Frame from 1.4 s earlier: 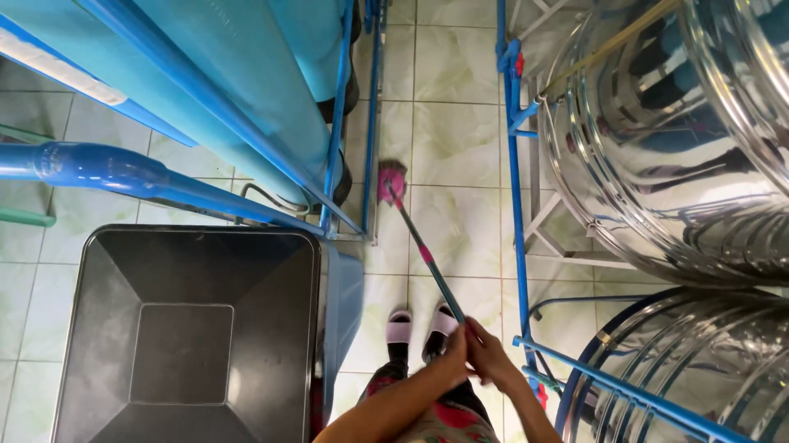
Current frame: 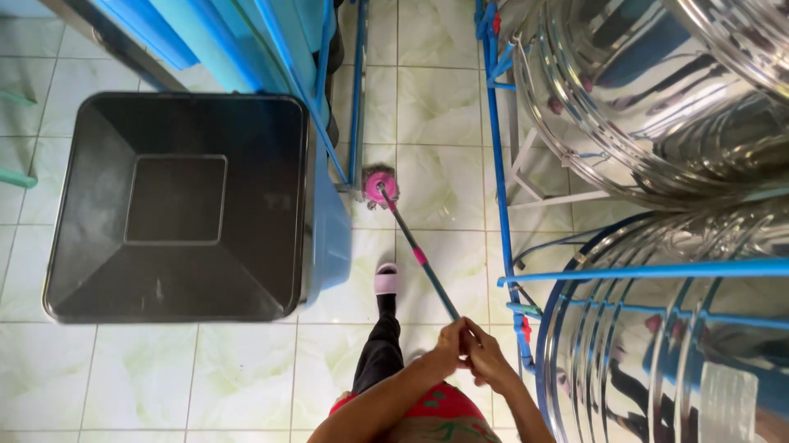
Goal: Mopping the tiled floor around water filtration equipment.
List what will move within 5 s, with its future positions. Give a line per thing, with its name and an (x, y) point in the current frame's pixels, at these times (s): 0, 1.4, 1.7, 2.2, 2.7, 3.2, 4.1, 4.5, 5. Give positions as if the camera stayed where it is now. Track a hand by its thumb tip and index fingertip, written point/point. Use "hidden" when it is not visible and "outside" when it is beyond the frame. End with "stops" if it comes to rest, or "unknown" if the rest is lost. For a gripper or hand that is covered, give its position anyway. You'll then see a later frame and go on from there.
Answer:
pink spin mop: (419, 256) (382, 311) (390, 322) (432, 296) (442, 349) (480, 294) (486, 340) (484, 367) (487, 348)
left hand: (461, 317)/(468, 328) (418, 363)/(430, 372) (424, 364)/(434, 376) (440, 363)/(446, 379) (451, 420)/(446, 429) (486, 353)/(483, 348) (499, 400)/(501, 408) (491, 437)/(480, 419) (494, 414)/(480, 394)
right hand: (468, 333)/(464, 318) (424, 399)/(417, 375) (426, 419)/(423, 399) (435, 389)/(432, 372) outside/(438, 439) (486, 355)/(480, 353) (499, 427)/(495, 412) outside (498, 437)/(496, 426)

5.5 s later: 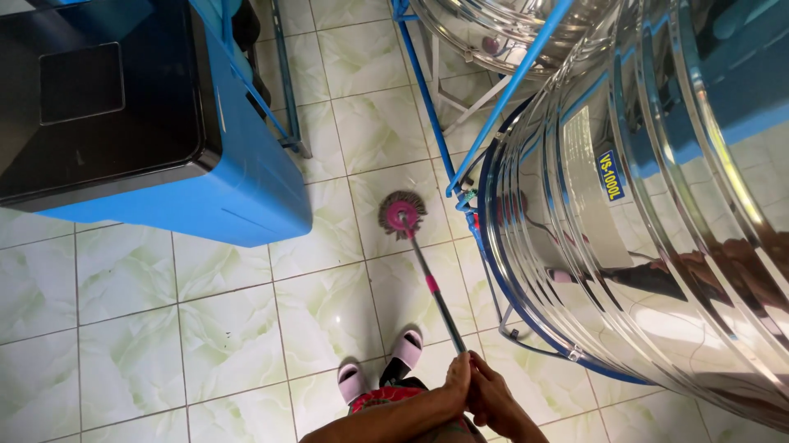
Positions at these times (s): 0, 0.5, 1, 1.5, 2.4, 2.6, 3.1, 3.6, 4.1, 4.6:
pink spin mop: (432, 283) (413, 233) (395, 286) (352, 211) (327, 206) (334, 221) (333, 244) (346, 250) (344, 220) (368, 257)
left hand: (466, 351)/(474, 360) (439, 286)/(445, 296) (441, 332)/(455, 346) (384, 257)/(389, 272) (362, 249)/(372, 260) (367, 267)/(379, 281) (369, 292)/(380, 306) (378, 302)/(389, 319) (382, 292)/(389, 307) (392, 314)/(401, 332)
right hand: (469, 364)/(468, 352) (447, 293)/(441, 284) (455, 363)/(444, 340) (378, 268)/(373, 260) (360, 255)/(356, 251) (368, 279)/(364, 267) (369, 311)/(365, 294) (379, 325)/(379, 307) (370, 288)/(371, 271) (389, 333)/(393, 317)

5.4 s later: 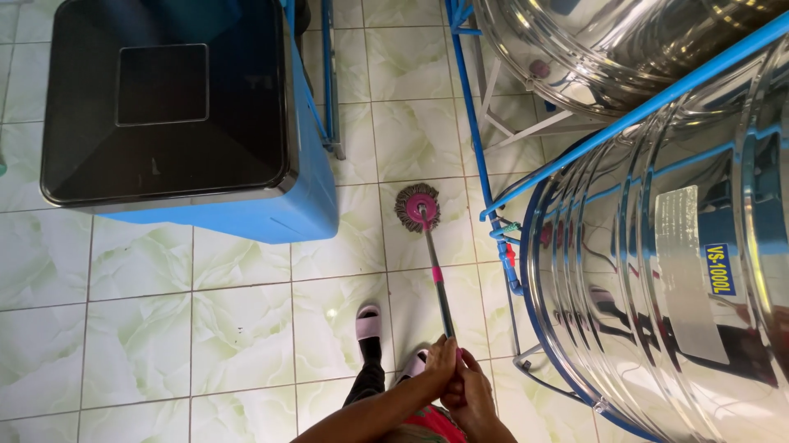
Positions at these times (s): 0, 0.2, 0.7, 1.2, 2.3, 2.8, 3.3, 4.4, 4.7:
pink spin mop: (436, 274) (446, 251) (445, 259) (448, 208) (445, 202) (465, 123) (460, 53) (483, 28) (490, 3)
left hand: (450, 339)/(455, 345) (455, 306)/(458, 316) (459, 331)/(456, 330) (448, 266)/(447, 265) (458, 262)/(457, 257) (471, 181)/(466, 181) (469, 113)/(466, 123) (497, 81)/(493, 78) (500, 61)/(497, 63)
right hand: (459, 357)/(457, 348) (461, 323)/(459, 315) (458, 335)/(450, 328) (448, 268)/(441, 265) (462, 260)/(453, 260) (475, 176)/(468, 173) (472, 104)/(470, 99) (502, 82)/(498, 78) (509, 54)/(505, 53)

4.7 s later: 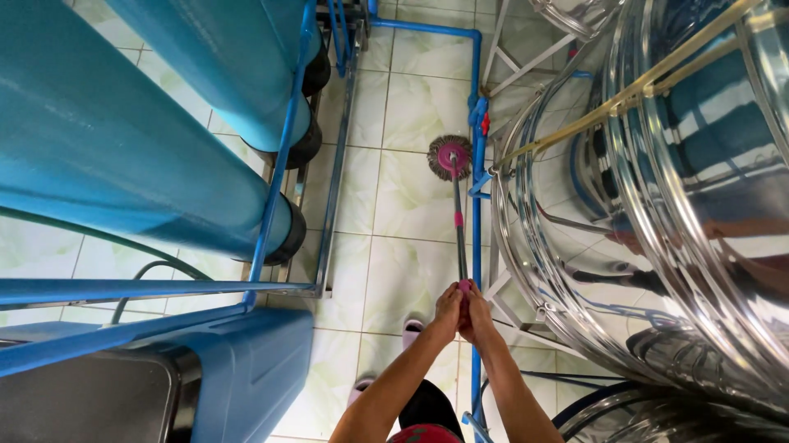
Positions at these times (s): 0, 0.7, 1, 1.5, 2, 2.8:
pink spin mop: (459, 219) (434, 224) (427, 224) (401, 240) (365, 166) (374, 172)
left hand: (459, 290)/(459, 282) (450, 302)/(453, 301) (436, 298)/(436, 291) (428, 315)/(424, 304) (384, 226)/(387, 223) (401, 238)/(402, 239)
right hand: (468, 292)/(467, 279) (459, 303)/(457, 291) (445, 296)/(445, 283) (437, 316)/(431, 305) (388, 226)/(386, 232) (394, 271)/(404, 255)

